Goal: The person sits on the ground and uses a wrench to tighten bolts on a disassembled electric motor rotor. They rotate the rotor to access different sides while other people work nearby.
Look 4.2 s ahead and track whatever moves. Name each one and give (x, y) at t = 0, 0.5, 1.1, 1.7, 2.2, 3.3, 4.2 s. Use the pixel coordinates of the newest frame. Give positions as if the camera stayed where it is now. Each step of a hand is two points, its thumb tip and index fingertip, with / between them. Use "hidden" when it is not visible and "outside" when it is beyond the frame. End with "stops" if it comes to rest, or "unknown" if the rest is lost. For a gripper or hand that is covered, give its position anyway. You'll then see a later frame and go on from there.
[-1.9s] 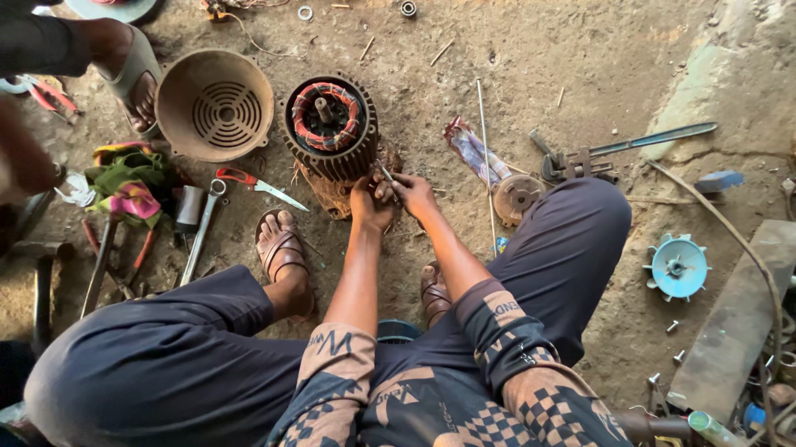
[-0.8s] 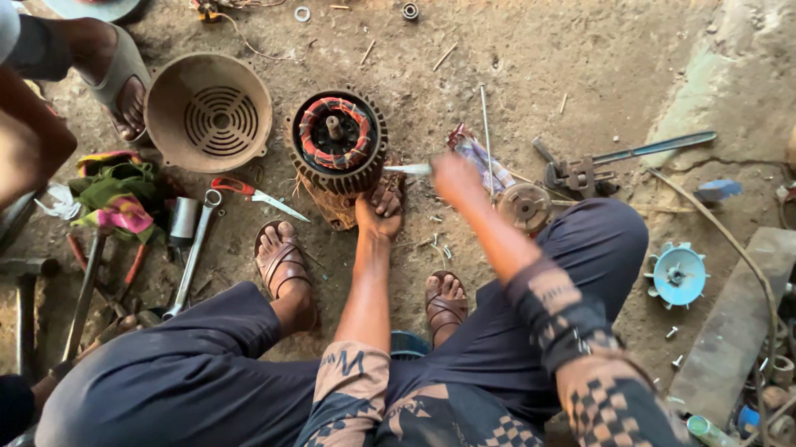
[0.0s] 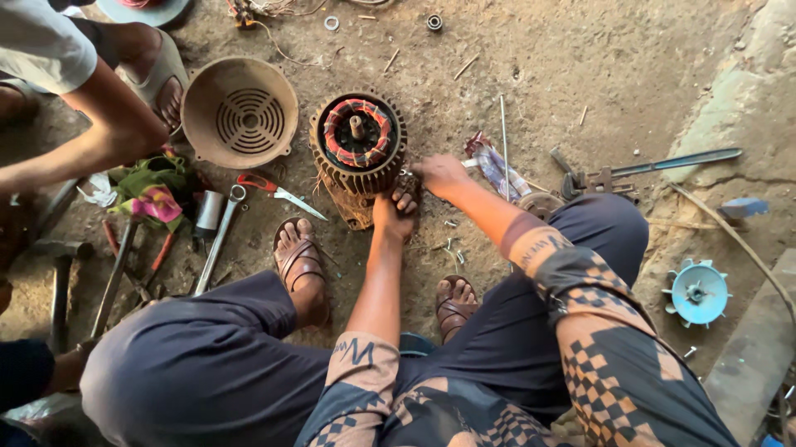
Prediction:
small silver combination wrench: (440, 166) (428, 202) (419, 228) (429, 238) (430, 247) hidden (420, 192)
left hand: (391, 181)/(393, 184) (410, 184)/(405, 176) (415, 207)/(415, 218) (428, 209)/(428, 216) (428, 211)/(430, 218) (411, 177)/(404, 181) (403, 179)/(402, 185)
right hand: (430, 176)/(415, 172) (416, 202)/(408, 195) (402, 166)/(403, 152) (414, 169)/(414, 153) (413, 164)/(413, 147) (416, 185)/(414, 182) (422, 200)/(417, 203)

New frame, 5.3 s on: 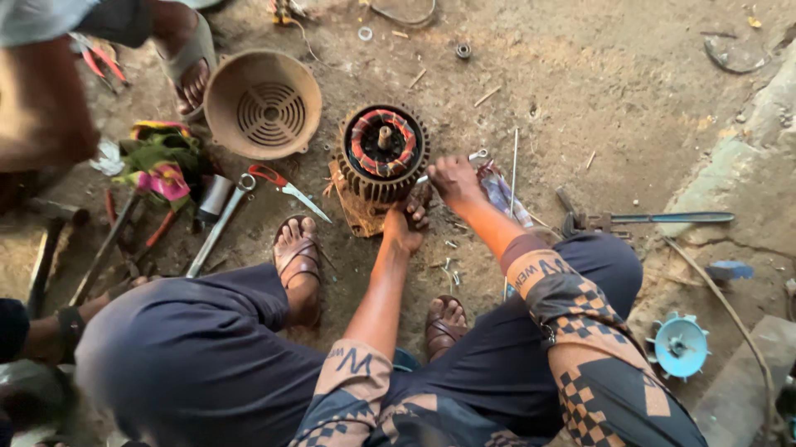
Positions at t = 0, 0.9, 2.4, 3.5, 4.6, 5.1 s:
small silver combination wrench: (450, 166) hidden (453, 236) (454, 213) hidden hidden
left hand: (411, 198)/(410, 207) (428, 202)/(430, 203) (424, 200)/(424, 207) (424, 204)/(425, 206) (425, 185)/(430, 191) (421, 190)/(433, 201)
right hand: (441, 179)/(439, 175) (451, 219)/(453, 214) (447, 219)/(446, 219) (451, 211)/(450, 202) (459, 206)/(467, 202) (466, 211)/(470, 211)

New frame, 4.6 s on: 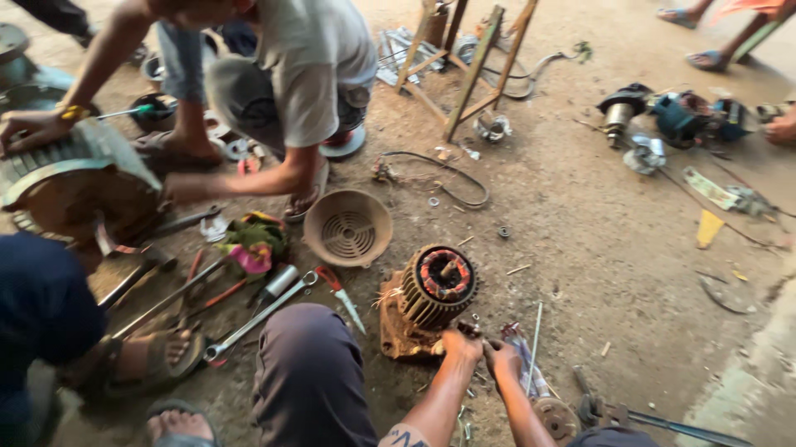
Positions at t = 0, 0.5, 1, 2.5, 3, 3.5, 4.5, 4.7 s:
small silver combination wrench: hidden hidden hidden (453, 337) (449, 344) (468, 297) (447, 341) (443, 342)
left hand: (453, 310)/(457, 316) (450, 313)/(458, 325) (448, 321)/(457, 328) (430, 319)/(431, 321) (431, 317)/(426, 325) (429, 316)/(428, 325) stops
right hand: (480, 337)/(486, 337) (485, 343)/(488, 345) (481, 340)/(487, 342) (449, 335)/(450, 332) (446, 347)/(447, 340) (467, 299)/(466, 300) (451, 350)/(449, 346) (445, 347)/(446, 344)

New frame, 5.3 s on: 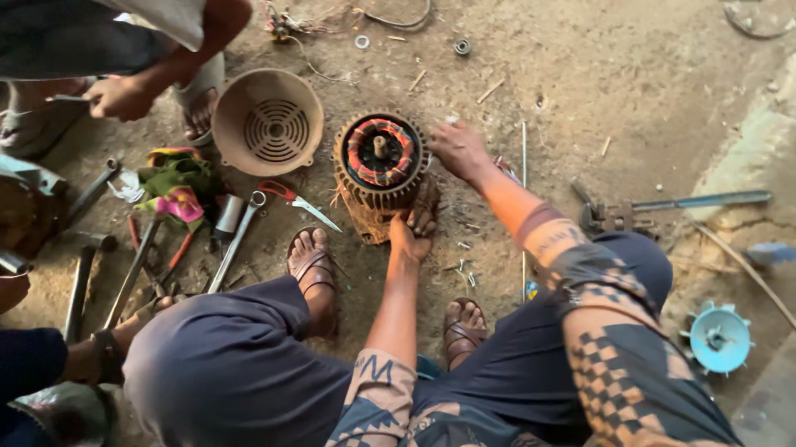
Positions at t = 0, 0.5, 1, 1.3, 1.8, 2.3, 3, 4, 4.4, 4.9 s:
small silver combination wrench: (437, 144) (438, 149) (441, 143) (432, 138) (427, 140) (423, 136) (445, 223) (421, 139) (427, 149) (430, 150)
right hand: (439, 153)/(437, 153) (438, 165)/(435, 157) (437, 164)/(434, 151) (429, 147)/(436, 136) (426, 151)/(423, 147) (423, 147)/(423, 140) (452, 230)/(445, 229) (417, 137)/(414, 140) (423, 144)/(424, 152) (428, 145)/(428, 150)

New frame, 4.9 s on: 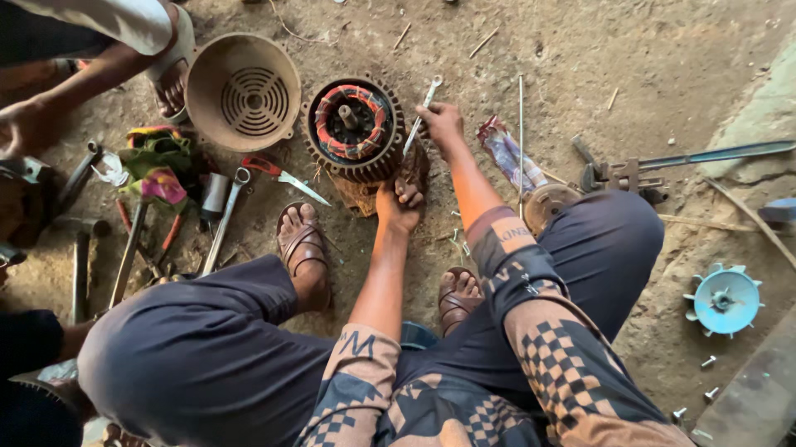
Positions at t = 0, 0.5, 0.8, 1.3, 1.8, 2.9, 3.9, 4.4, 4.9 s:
small silver combination wrench: (422, 115) (433, 192) (422, 213) (424, 198) (427, 218) (429, 135) (429, 187) (445, 140) (440, 191)
right hand: (419, 110)/(420, 116) (473, 199)/(443, 199) (433, 221)/(432, 213) (425, 214)/(428, 204) (423, 223)/(429, 213) (422, 141)/(427, 145) (427, 192)/(424, 188) (431, 155)/(434, 159) (424, 187)/(417, 184)

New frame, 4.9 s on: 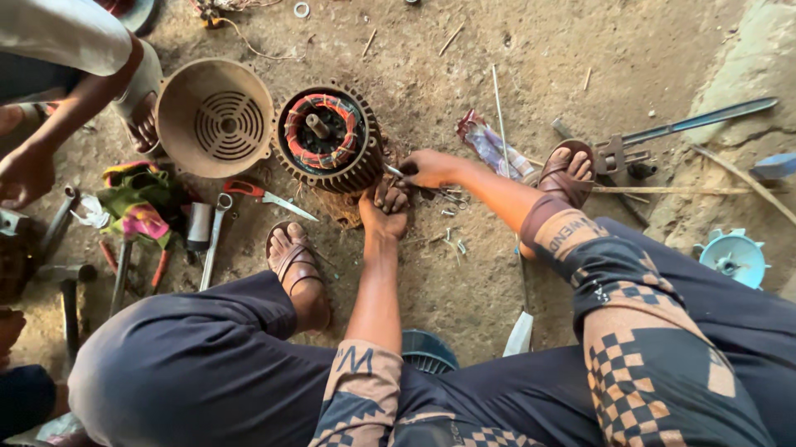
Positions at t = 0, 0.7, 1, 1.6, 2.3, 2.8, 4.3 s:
small silver combination wrench: (423, 186) (417, 167) (416, 192) (410, 133) (417, 170) (413, 181) (411, 192)
right hand: (407, 184)/(400, 182) (416, 169)/(422, 168) (408, 188)/(407, 186) (400, 138)/(407, 144) (420, 172)/(416, 172) (416, 184)/(417, 182) (414, 193)/(410, 187)

